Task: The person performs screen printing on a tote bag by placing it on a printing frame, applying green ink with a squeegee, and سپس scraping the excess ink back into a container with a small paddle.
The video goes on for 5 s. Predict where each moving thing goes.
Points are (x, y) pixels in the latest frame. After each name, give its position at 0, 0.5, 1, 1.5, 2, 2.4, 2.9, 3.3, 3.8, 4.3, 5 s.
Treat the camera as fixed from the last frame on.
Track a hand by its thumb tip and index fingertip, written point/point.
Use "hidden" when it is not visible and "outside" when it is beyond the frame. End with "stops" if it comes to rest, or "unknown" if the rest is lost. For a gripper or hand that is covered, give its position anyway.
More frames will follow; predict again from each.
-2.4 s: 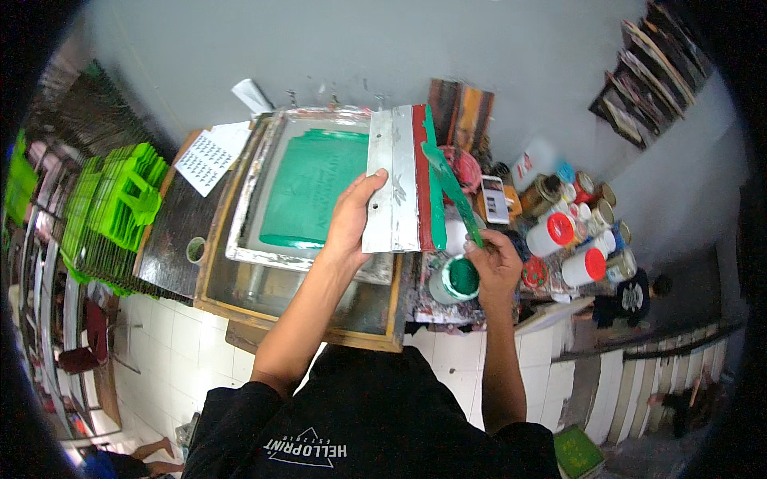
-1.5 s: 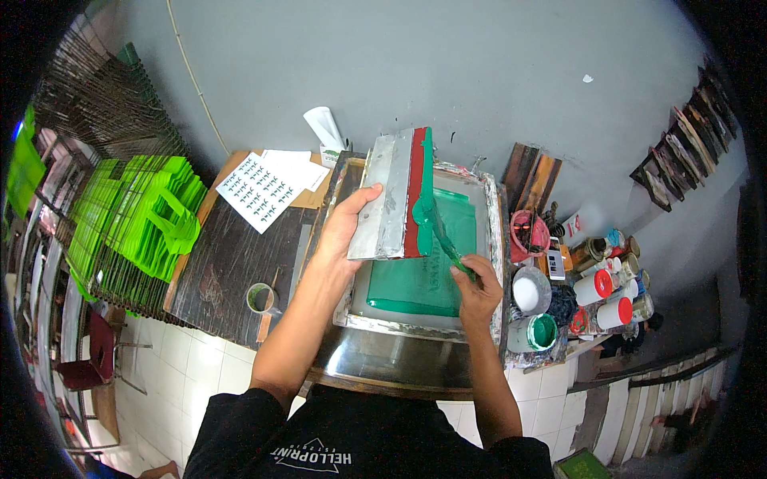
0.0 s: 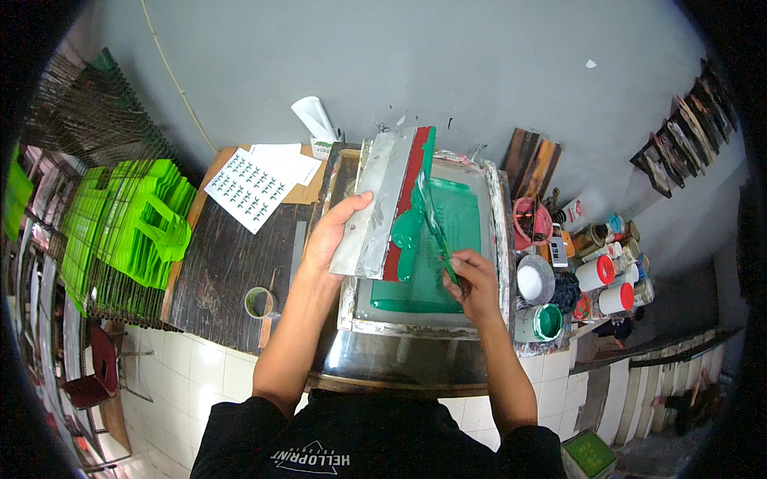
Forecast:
metal squeegee with red rubber blade: (386, 204) (383, 197) (432, 191) (554, 256) (563, 276) (564, 278) (566, 286) (564, 284) (563, 287) (567, 287) (568, 279)
green ink spatula: (439, 235) (463, 254) (544, 273) (599, 306) (599, 302) (583, 308) (567, 326) (585, 320) (620, 297) (601, 305) (567, 319)
left hand: (368, 194)/(385, 193) (364, 189)/(378, 190) (421, 196)/(425, 185) (547, 268)/(550, 259) (552, 292)/(552, 281) (552, 299)/(552, 288) (555, 303)/(555, 293) (551, 298)/(552, 288) (552, 299)/(553, 288) (555, 298)/(558, 284) (557, 292)/(560, 277)
right hand: (455, 260)/(448, 260) (487, 280)/(479, 278) (561, 307)/(556, 303) (611, 338)/(613, 333) (616, 319)/(620, 314) (602, 323)/(605, 316) (590, 335)/(592, 329) (603, 334)/(606, 327) (637, 313)/(641, 307) (625, 312)/(629, 307) (591, 323)/(594, 317)

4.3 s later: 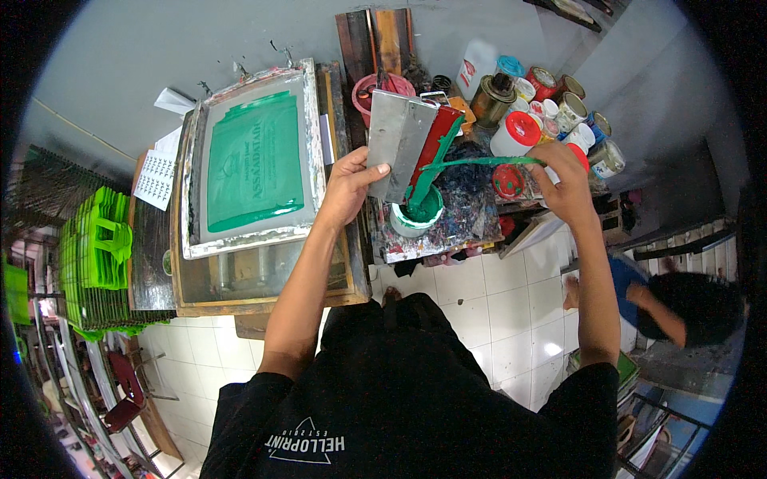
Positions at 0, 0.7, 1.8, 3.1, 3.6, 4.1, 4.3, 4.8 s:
metal squeegee with red rubber blade: (407, 148) (402, 137) (371, 241) (365, 161) (395, 170) (389, 165) stops
green ink spatula: (482, 162) (457, 195) (451, 205) (459, 194) (450, 182) (455, 199) (459, 201) (478, 180)
left hand: (387, 167)/(392, 149) (384, 158)/(392, 139) (370, 229)/(372, 218) (356, 167)/(354, 155) (378, 173)/(383, 158) (371, 168)/(379, 153) (363, 167)/(374, 153) (364, 166)/(375, 150)
right hand: (534, 165)/(535, 156) (501, 196)/(501, 186) (495, 221)/(499, 223) (498, 216)/(501, 214) (491, 215)/(491, 211) (487, 224)/(490, 212) (497, 220)/(500, 209) (505, 208)/(506, 198)

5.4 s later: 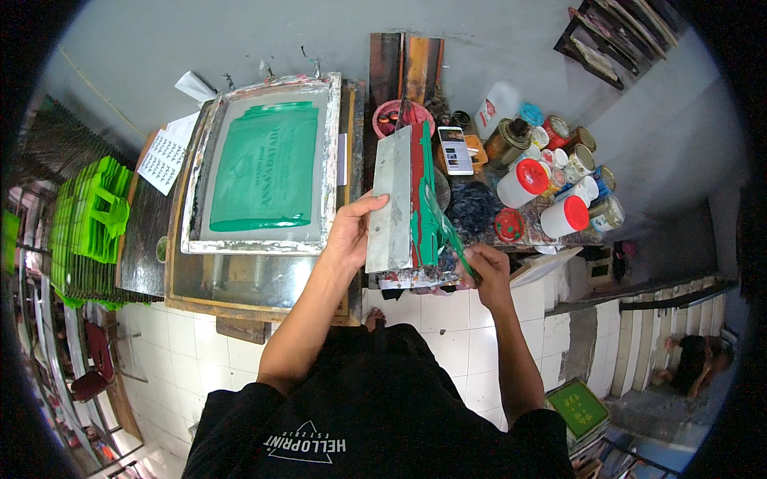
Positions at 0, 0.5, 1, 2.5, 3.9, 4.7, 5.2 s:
metal squeegee with red rubber blade: (403, 198) (403, 191) (382, 161) (375, 164) (393, 189) (327, 185) (331, 192)
green ink spatula: (452, 237) (469, 245) (464, 251) (463, 257) (449, 185) (475, 251) (455, 247)
left hand: (385, 197)/(397, 185) (381, 196)/(394, 181) (376, 182)/(374, 163) (372, 193)/(368, 172) (399, 227)/(393, 209) (335, 226)/(327, 210) (341, 232)/(333, 217)
right hand: (469, 252)/(461, 258) (498, 267)/(494, 276) (503, 283)/(499, 291) (492, 297)/(491, 297) (486, 246)/(479, 247) (508, 273)/(509, 263) (495, 261)/(493, 255)

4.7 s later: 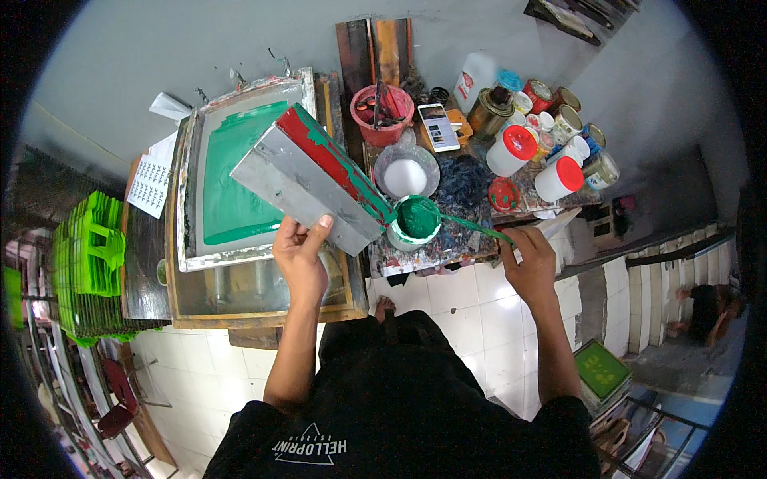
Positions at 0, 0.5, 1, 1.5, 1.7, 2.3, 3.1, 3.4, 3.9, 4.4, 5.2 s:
metal squeegee with red rubber blade: (312, 180) (317, 186) (244, 195) (129, 294) (131, 308) (128, 314) (142, 288) (150, 275) (194, 222) (225, 189) (212, 197)
green ink spatula: (472, 225) (452, 224) (468, 209) (299, 167) (234, 189) (223, 211) (292, 192) (301, 197) (308, 181) (305, 148) (315, 184)
left hand: (326, 219)/(316, 205) (333, 225)/(323, 211) (259, 232)/(242, 213) (132, 312)/(123, 306) (135, 327)/(125, 321) (128, 329)/(121, 324) (141, 307)/(133, 297) (150, 295)/(143, 285) (199, 236)/(196, 227) (212, 202)/(217, 188) (195, 213)/(202, 192)
right hand: (509, 243)/(509, 232) (494, 232)/(491, 227) (526, 208)/(521, 200) (343, 150)/(340, 142) (259, 164)/(261, 155) (228, 184)/(229, 177) (299, 160)/(297, 153) (304, 153)/(313, 145) (320, 129)/(334, 129) (335, 136)/(330, 133) (353, 172)/(338, 157)

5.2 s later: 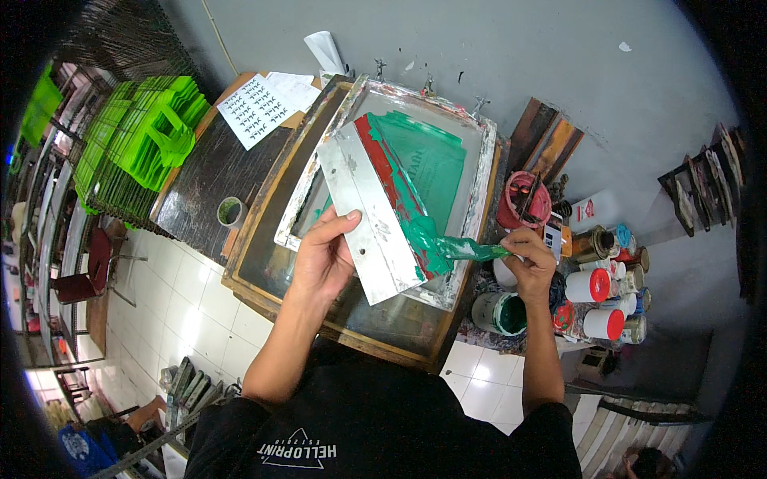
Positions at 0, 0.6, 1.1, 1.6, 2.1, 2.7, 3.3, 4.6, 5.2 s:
metal squeegee with red rubber blade: (381, 208) (294, 179) (265, 147) (240, 140) (228, 154) (234, 191) (317, 177) (271, 161) (281, 151)
green ink spatula: (467, 249) (485, 207) (472, 170) (412, 137) (374, 173) (362, 225) (397, 223) (469, 136) (459, 227)
left hand: (357, 215)/(365, 191) (269, 190)/(275, 166) (237, 155)/(254, 135) (211, 150)/(230, 129) (200, 164)/(215, 142) (211, 207)/(215, 180) (293, 186)/(303, 166) (246, 175)/(259, 153) (251, 160)/(272, 139)
right hand: (503, 259)/(505, 244) (507, 250)/(506, 240) (467, 194)/(475, 200) (411, 163)/(420, 167) (403, 196)/(407, 191) (401, 233)/(402, 227) (418, 254)/(417, 230) (496, 135)/(500, 140) (492, 229)/(497, 228)

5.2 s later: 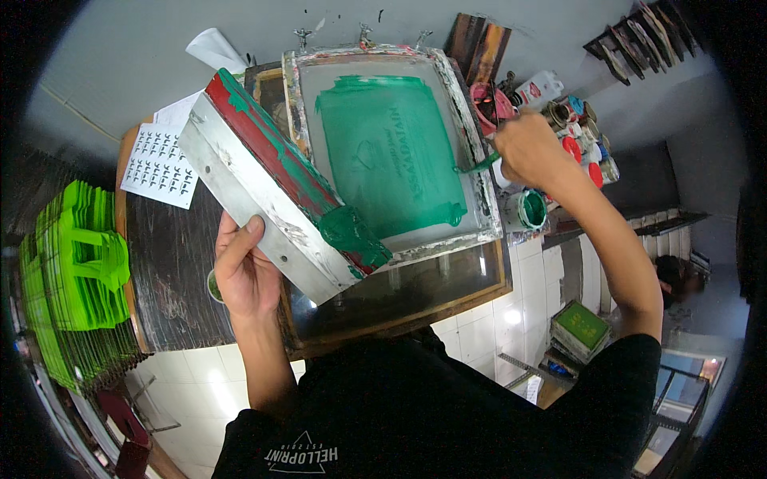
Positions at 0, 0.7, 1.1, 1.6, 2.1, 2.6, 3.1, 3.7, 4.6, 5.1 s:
metal squeegee with red rubber blade: (278, 188) (283, 186) (291, 188) (298, 190) (299, 206) (363, 192) (401, 180) (393, 181) (394, 153) (545, 155)
green ink spatula: (479, 165) (500, 206) (501, 203) (486, 206) (463, 212) (483, 202) (474, 182) (467, 194) (537, 188) (579, 209)
left hand: (252, 223)/(249, 181) (256, 221)/(257, 181) (261, 221)/(259, 180) (281, 224)/(268, 187) (294, 232)/(272, 207) (362, 207)/(350, 186) (384, 200)/(379, 164) (372, 207)/(369, 165) (394, 181)/(377, 151) (539, 170)/(540, 155)
right hand: (511, 155)/(514, 154) (543, 209)/(547, 209) (545, 199)/(547, 196) (529, 201)/(529, 198) (500, 209)/(494, 212) (520, 206)/(509, 205) (499, 201)/(498, 185) (501, 203)/(503, 190) (556, 224)/(551, 214) (593, 235)/(593, 228)

